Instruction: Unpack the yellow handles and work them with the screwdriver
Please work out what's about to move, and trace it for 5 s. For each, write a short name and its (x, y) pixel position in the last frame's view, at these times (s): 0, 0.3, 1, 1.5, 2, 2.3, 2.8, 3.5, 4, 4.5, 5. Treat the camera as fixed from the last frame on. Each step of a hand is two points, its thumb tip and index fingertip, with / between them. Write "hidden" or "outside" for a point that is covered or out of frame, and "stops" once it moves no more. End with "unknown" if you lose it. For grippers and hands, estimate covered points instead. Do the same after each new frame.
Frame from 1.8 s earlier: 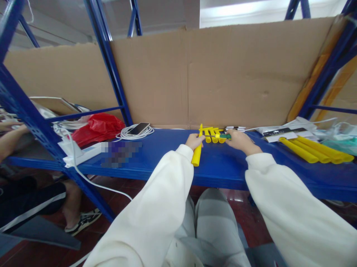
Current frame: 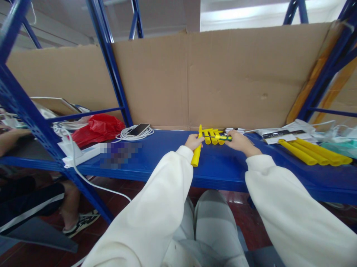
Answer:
left hand: (204, 139)/(205, 139) (203, 141)/(204, 139) (201, 142)/(202, 140) (201, 142)/(202, 139) (200, 143)/(202, 142) stops

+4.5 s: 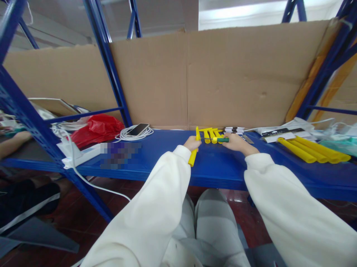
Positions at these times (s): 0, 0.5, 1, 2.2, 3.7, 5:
left hand: (199, 145)/(202, 144) (199, 144)/(202, 143) (199, 145)/(201, 144) (200, 145)/(202, 144) (209, 144)/(210, 143) (208, 145)/(211, 144)
right hand: (223, 142)/(221, 141) (223, 142)/(222, 142) (223, 142)/(222, 141) (225, 145)/(221, 141) (214, 140)/(214, 140) (216, 138)/(216, 139)

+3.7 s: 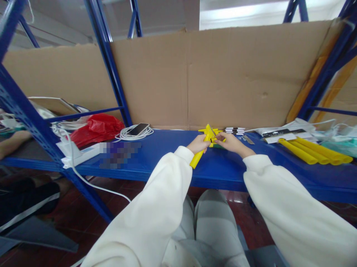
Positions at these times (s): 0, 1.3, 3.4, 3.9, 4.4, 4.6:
yellow plastic scraper handle: (202, 148) (202, 150) (227, 140) (193, 144) (193, 148) (192, 148)
left hand: (209, 145)/(211, 143) (209, 146)/(211, 144) (231, 134)/(234, 133) (199, 136)/(196, 128) (197, 141)/(195, 134) (197, 141)/(195, 134)
right hand: (214, 140)/(214, 140) (216, 138)/(216, 140) (245, 137)/(241, 135) (244, 142)/(239, 141) (243, 141)/(239, 138) (240, 134)/(238, 130)

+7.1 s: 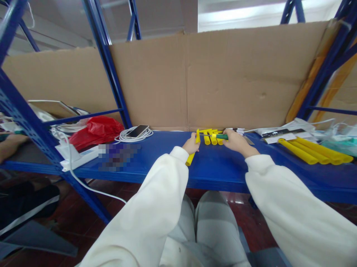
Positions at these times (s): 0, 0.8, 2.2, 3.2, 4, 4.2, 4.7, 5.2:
right hand: (224, 140)/(222, 135) (223, 140)/(222, 136) (221, 142)/(220, 140) (223, 143)/(221, 139) (223, 143)/(221, 139) (223, 143)/(222, 141) stops

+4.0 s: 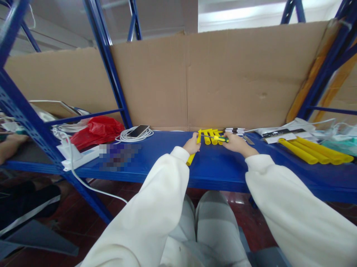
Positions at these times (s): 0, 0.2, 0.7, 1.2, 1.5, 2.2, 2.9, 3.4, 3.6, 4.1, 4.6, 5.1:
right hand: (223, 143)/(221, 139) (223, 143)/(222, 141) (223, 143)/(222, 140) (224, 145)/(222, 142) (223, 145)/(222, 145) stops

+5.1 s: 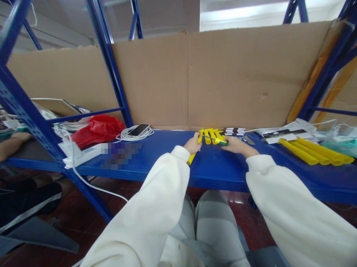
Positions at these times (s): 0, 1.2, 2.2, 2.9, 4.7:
yellow plastic scraper handle: (195, 148) (204, 146) (206, 145) (200, 145) hidden
green and yellow screwdriver: (218, 141) (212, 149) stops
left hand: (200, 144)/(201, 136) (207, 144)/(210, 135) (208, 146)/(213, 136) (206, 142)/(207, 132) unknown
right hand: (222, 147)/(222, 146) (211, 138)/(212, 138) (212, 137)/(217, 139) (236, 137)/(234, 139) (260, 129)/(257, 125)

